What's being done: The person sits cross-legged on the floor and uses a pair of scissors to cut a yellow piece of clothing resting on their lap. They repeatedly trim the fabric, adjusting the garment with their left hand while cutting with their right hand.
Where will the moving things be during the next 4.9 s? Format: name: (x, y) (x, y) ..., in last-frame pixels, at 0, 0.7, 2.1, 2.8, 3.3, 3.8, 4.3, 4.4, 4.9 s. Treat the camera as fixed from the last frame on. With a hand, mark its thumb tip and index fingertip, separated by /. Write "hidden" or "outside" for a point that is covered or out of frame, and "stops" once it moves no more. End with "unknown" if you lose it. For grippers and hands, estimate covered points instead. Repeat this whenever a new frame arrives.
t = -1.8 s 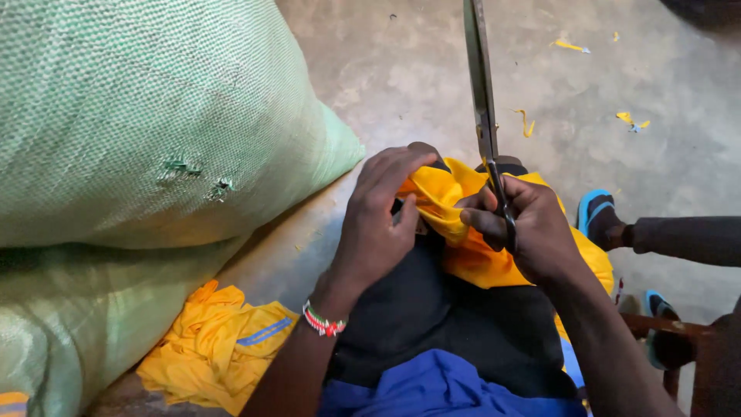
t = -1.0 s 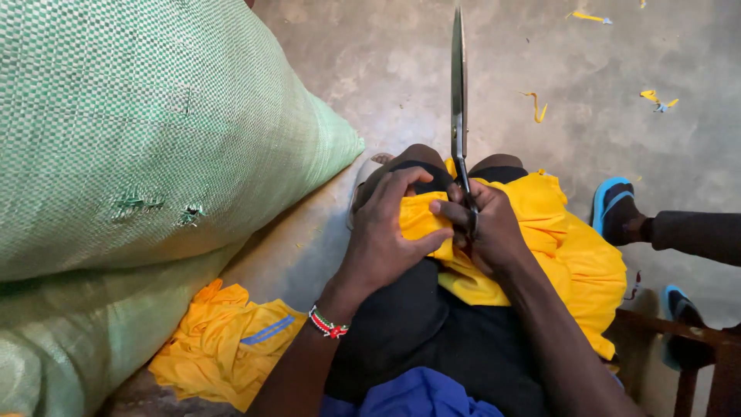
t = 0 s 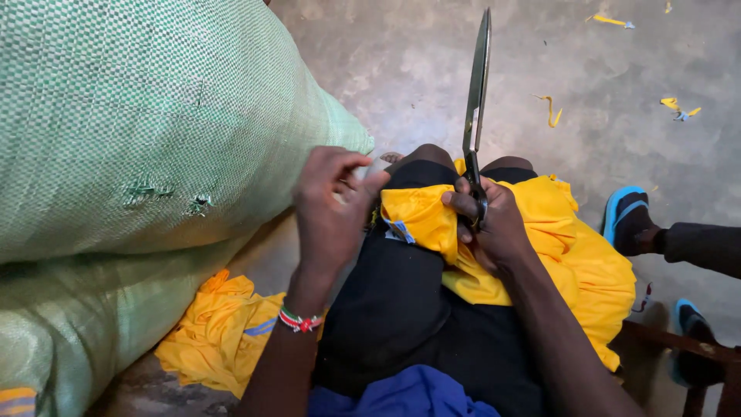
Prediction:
large black-handled scissors: (472, 130) (471, 130) (453, 143) (533, 152) (527, 171) (536, 172) (536, 178) (538, 177) (516, 171)
yellow shirt with blue-striped cuff: (534, 243) (498, 260) (474, 283) (487, 264) (504, 273) (509, 285) (514, 275) (510, 279) (507, 259)
left hand: (391, 171)/(369, 163) (395, 194)/(403, 195) (378, 221)/(390, 222) (341, 208)/(343, 201) (425, 238)/(432, 251) (452, 206)/(454, 224) (472, 237)/(463, 239) (467, 219)/(462, 213) (431, 236)/(408, 186)
right hand: (441, 196)/(461, 196) (468, 202)/(488, 199) (427, 232)/(460, 236) (504, 257)/(525, 264) (480, 264)/(514, 270) (484, 271)/(520, 279) (481, 268)/(514, 279) (488, 264)/(521, 276) (506, 232)/(523, 240)

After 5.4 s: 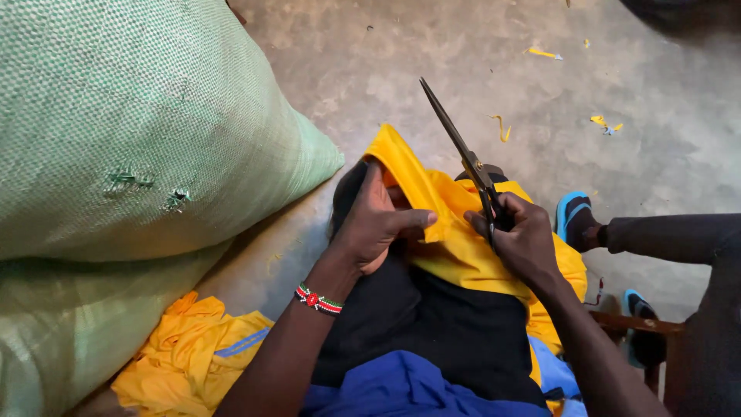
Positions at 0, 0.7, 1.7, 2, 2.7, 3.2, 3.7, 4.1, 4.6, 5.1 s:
large black-handled scissors: (472, 164) (507, 241) (498, 251) (501, 255) (483, 250) (479, 247) (479, 249) (481, 254) (478, 248) (479, 245)
yellow shirt with blue-striped cuff: (480, 241) (493, 222) (526, 229) (524, 230) (507, 224) (506, 223) (502, 223) stops
left hand: (436, 214)/(395, 150) (449, 220)/(424, 164) (466, 240)/(450, 176) (453, 239)/(426, 160) (459, 243)/(436, 188) (461, 251)/(441, 192) (447, 245)/(437, 200) (431, 219)/(434, 193) (443, 238)/(429, 187) (453, 245)/(440, 193)
right hand: (471, 217)/(491, 224) (515, 299)/(552, 295) (504, 318)/(540, 296) (509, 328)/(545, 299) (490, 322)/(534, 303) (482, 316)/(531, 301) (479, 332)/(519, 298) (484, 323)/(525, 308) (477, 331)/(519, 299) (476, 319)/(526, 304)

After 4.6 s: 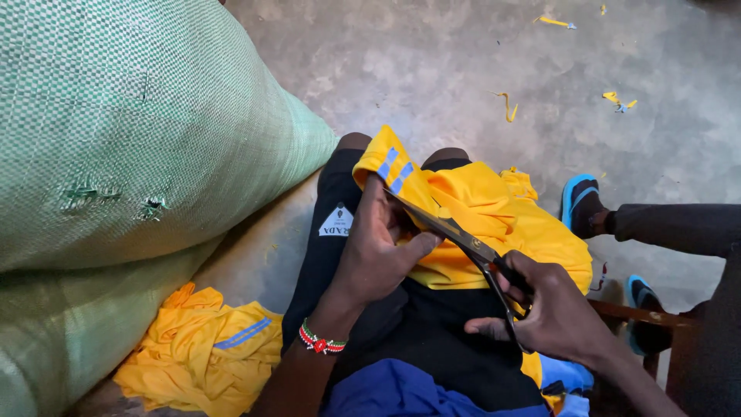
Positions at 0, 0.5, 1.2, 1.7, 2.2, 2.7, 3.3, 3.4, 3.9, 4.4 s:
yellow shirt with blue-striped cuff: (493, 225) (492, 226) (486, 226) (486, 227) (486, 224) stops
left hand: (433, 240)/(417, 184) (443, 250)/(429, 191) (428, 239)/(416, 196) (423, 231)/(418, 194) (432, 237)/(419, 187) (435, 241)/(423, 193) (425, 240)/(418, 216) (422, 239)/(418, 216) (427, 228)/(416, 201) (423, 236)/(413, 203)
right hand: (470, 334)/(515, 301) (468, 321)/(522, 307) (463, 327)/(508, 302) (470, 336)/(510, 308) (470, 324)/(517, 308) (470, 315)/(514, 303) (465, 335)/(512, 306) (465, 335)/(509, 304) (475, 313)/(521, 301) (470, 328)/(513, 304)

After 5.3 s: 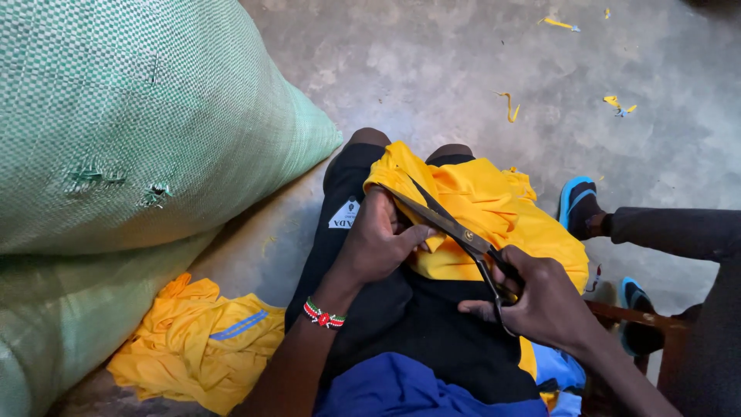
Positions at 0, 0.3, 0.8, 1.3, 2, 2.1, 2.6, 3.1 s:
large black-handled scissors: (468, 237) (467, 239) (471, 242) (467, 234) (464, 231) (464, 231) (457, 220) (454, 220)
left hand: (429, 233)/(417, 198) (425, 232)/(413, 202) (423, 231)/(413, 197) (425, 229)/(416, 197) (434, 233)/(421, 198) (432, 233)/(420, 200) (436, 231)/(415, 214) (440, 236)/(417, 223)
right hand: (466, 313)/(507, 293) (465, 319)/(507, 295) (470, 321)/(512, 303) (467, 311)/(507, 290) (471, 303)/(519, 294) (465, 307)/(512, 291) (468, 291)/(501, 269) (459, 287)/(498, 266)

